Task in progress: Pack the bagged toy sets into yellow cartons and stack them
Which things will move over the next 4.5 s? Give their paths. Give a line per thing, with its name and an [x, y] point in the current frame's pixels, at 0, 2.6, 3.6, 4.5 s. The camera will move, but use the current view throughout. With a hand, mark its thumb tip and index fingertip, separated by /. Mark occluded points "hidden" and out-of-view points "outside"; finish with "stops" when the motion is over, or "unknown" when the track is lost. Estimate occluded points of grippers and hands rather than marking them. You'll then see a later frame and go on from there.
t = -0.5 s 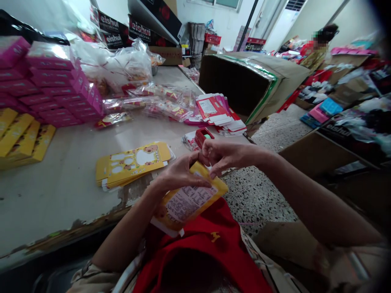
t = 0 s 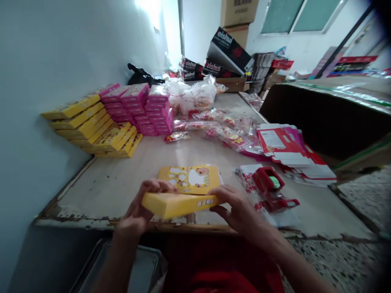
yellow toy carton: [180, 203] [137, 197] [157, 188] [173, 184]
clear bag of toy food: [177, 136] [192, 183] [225, 211] hidden
left hand: [149, 199]/[156, 184] [142, 205]/[136, 193] [167, 193]/[158, 168] [165, 203]/[182, 169]
right hand: [212, 207]/[207, 198] [191, 180]/[199, 165] [223, 193]/[220, 178] unknown

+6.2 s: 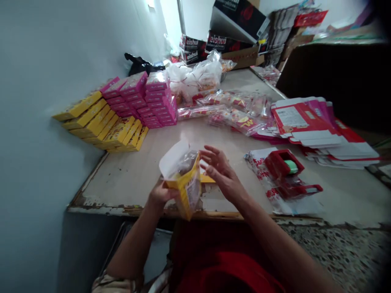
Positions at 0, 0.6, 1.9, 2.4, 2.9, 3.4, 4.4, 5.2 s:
yellow toy carton: [185, 186] [202, 181] [206, 188] [205, 187] [228, 230] [239, 233] [248, 230] [259, 240]
clear bag of toy food: [186, 164] [199, 165] hidden hidden hidden hidden hidden hidden
left hand: [190, 186]/[189, 160] [189, 179]/[187, 171] [193, 182]/[195, 178] [203, 190]/[196, 180] [226, 193]/[220, 196] [248, 197]/[241, 198] [268, 195]/[259, 196] [297, 209]/[283, 204]
right hand: [202, 168]/[202, 153] [214, 172]/[212, 165] [217, 179]/[205, 171] [220, 186]/[205, 179] [305, 178]/[300, 184] [312, 182]/[303, 181] [319, 198]/[314, 201] [290, 211]/[270, 196]

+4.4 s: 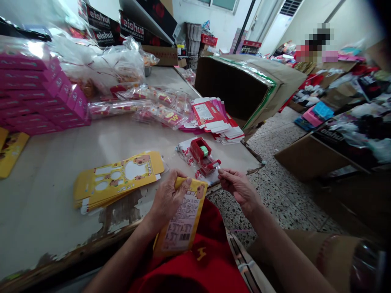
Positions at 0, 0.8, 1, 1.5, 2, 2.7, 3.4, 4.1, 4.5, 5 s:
yellow toy carton: [181, 216] [188, 221] [186, 226] outside outside outside stops
yellow toy carton: [119, 177] [119, 177] [119, 177] [119, 177] [119, 177] [132, 165] [136, 190] [148, 205] [144, 192] [166, 211]
left hand: [190, 180]/[185, 183] [204, 185]/[200, 183] [209, 207]/[196, 197] outside outside [118, 173]/[114, 171] [160, 212]/[151, 199] [166, 209]/[154, 202] [157, 188]/[145, 185] [145, 187]/[127, 179]
right hand: [218, 170]/[219, 172] [203, 187]/[189, 181] [199, 198]/[194, 176] unknown

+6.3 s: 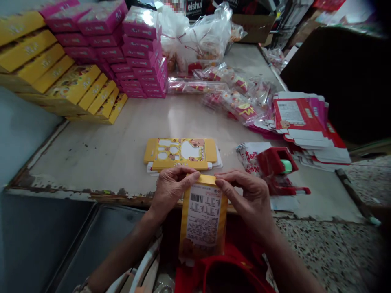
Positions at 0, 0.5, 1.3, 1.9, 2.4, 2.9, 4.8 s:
yellow toy carton: [203, 216] [203, 221] [224, 199] [240, 221] [240, 232] [221, 236] [190, 178]
clear bag of toy food: [233, 104] [233, 104] [233, 104] [233, 104] [233, 104] [233, 104] [212, 117]
left hand: [200, 173]/[197, 174] [198, 185]/[199, 184] [220, 162]/[210, 164] [263, 180]/[251, 180] [282, 191]/[266, 197] [242, 240]/[241, 198] [200, 194]/[177, 142]
right hand: [218, 181]/[216, 181] [221, 199]/[218, 185] [300, 180]/[294, 182] [304, 199]/[296, 203] [310, 225]/[297, 181] [244, 199]/[248, 181] [225, 137]/[246, 137]

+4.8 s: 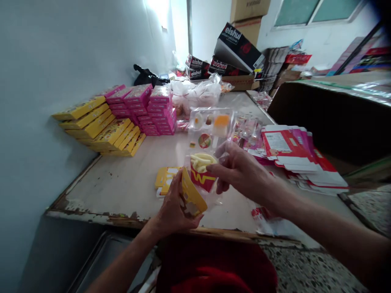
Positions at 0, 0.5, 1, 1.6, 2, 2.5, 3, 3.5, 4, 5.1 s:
yellow toy carton: [191, 198] [195, 195] [198, 192] [202, 189] [200, 193] [201, 197] [200, 201] [215, 235] [232, 247] [242, 257]
clear bag of toy food: [208, 151] [215, 158] [202, 177] [202, 176] hidden hidden hidden hidden hidden hidden
right hand: [206, 167]/[219, 166] [241, 169]/[240, 150] [217, 198]/[217, 163] [212, 187]/[211, 172] [215, 186]/[214, 191] [214, 195]/[205, 184] [214, 201]/[206, 189] [302, 194]/[295, 194] [297, 211]/[297, 214] [269, 225]/[275, 232]

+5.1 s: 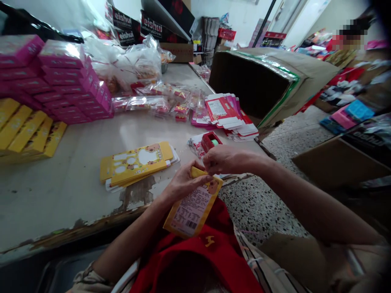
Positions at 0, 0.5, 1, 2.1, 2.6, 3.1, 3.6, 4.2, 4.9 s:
yellow toy carton: [193, 203] [75, 175] outside outside stops
yellow toy carton: [137, 161] [137, 161] [137, 161] [141, 160] [142, 159] [144, 165] [146, 170] [144, 170] [172, 178]
left hand: [213, 175]/[204, 172] [82, 181]/[86, 159] outside [161, 169]/[160, 147] [158, 168]/[162, 149] unknown
right hand: [212, 171]/[215, 174] [179, 171]/[183, 175] [169, 189]/[176, 196] [178, 180]/[179, 183] [180, 181]/[179, 183] [179, 180]/[179, 183] [180, 176]/[181, 178] [168, 165]/[173, 157] [177, 182]/[173, 181]

